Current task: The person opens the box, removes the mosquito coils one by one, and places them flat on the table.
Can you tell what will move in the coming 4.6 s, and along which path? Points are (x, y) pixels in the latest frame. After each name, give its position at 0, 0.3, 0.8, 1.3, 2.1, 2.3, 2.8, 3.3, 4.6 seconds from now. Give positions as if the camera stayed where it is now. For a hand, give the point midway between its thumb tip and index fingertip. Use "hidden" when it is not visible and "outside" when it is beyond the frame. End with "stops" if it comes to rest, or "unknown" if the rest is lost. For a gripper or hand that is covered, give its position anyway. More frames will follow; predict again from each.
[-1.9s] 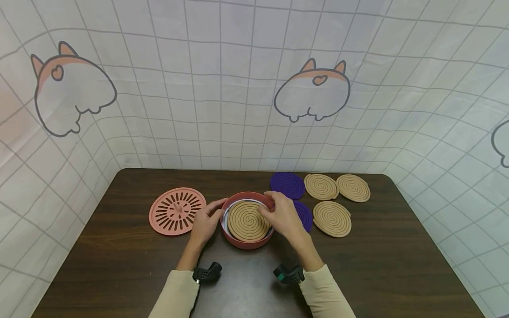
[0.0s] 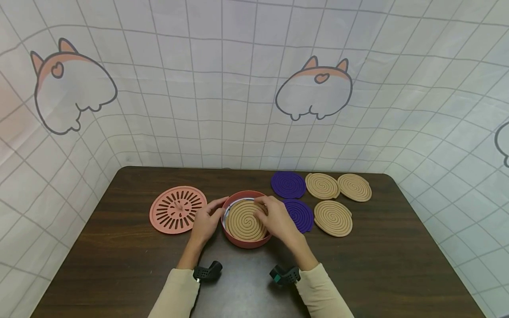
tan spiral mosquito coil: (247, 220) (247, 220) (247, 219) (247, 219) (250, 215) (251, 213) (256, 210) (262, 209) (291, 199)
right hand: (254, 204) (253, 206) (253, 210) (253, 209) (258, 204) (261, 202) (266, 200) (272, 200) (301, 191)

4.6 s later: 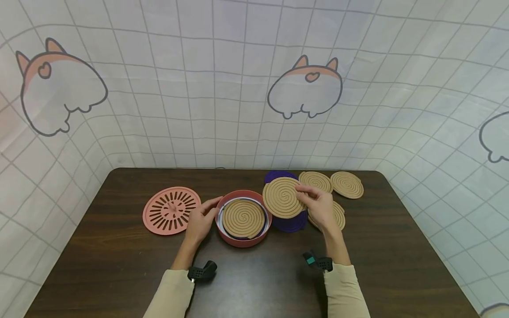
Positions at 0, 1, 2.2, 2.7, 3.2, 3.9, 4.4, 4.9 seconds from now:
tan spiral mosquito coil: (284, 197) (309, 193) (342, 192) (351, 197) (359, 202) (366, 210) (368, 213) (365, 215)
right hand: (294, 189) (317, 188) (349, 192) (357, 195) (365, 201) (373, 209) (374, 212) (373, 215)

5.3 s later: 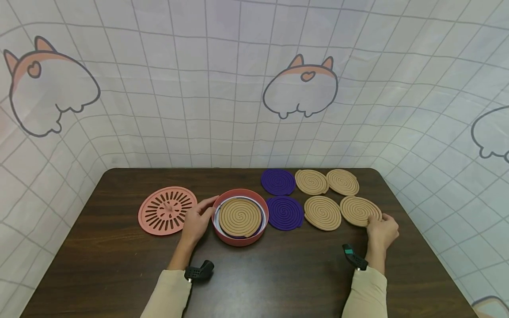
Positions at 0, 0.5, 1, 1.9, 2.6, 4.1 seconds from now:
right hand: (373, 213) (371, 216) (372, 212) (362, 197) (348, 187) (309, 181)

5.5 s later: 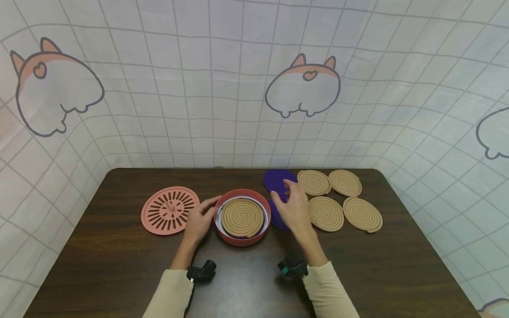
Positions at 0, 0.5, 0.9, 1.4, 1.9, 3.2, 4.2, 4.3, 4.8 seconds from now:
right hand: (277, 185) (263, 191) (256, 195) (248, 203) (246, 208) (242, 209) (247, 203) (246, 204) (245, 207)

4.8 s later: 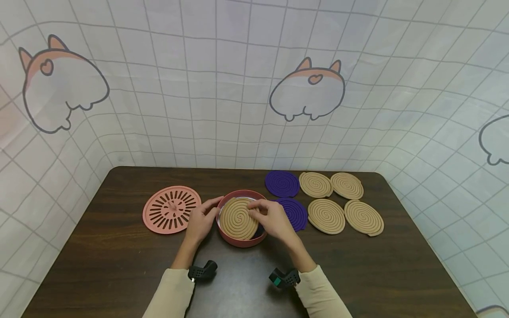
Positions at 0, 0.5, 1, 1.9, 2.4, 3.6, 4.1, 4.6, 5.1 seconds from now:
tan spiral mosquito coil: (239, 218) (239, 218) (241, 217) (255, 213) (264, 214) (282, 219) (290, 223) (295, 229) (298, 240)
right hand: (248, 208) (248, 209) (251, 207) (266, 205) (275, 207) (292, 212) (300, 215) (306, 221) (307, 230)

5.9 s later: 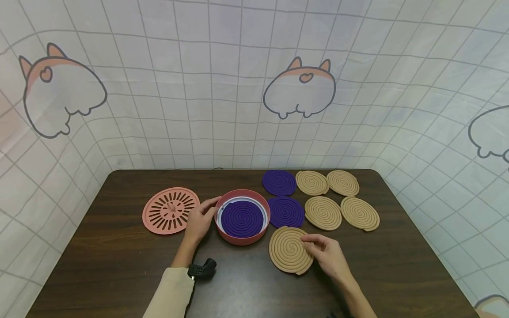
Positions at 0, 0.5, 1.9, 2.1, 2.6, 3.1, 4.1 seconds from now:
right hand: (300, 238) (301, 236) (301, 231) (299, 226) (292, 218) (282, 212) (263, 203)

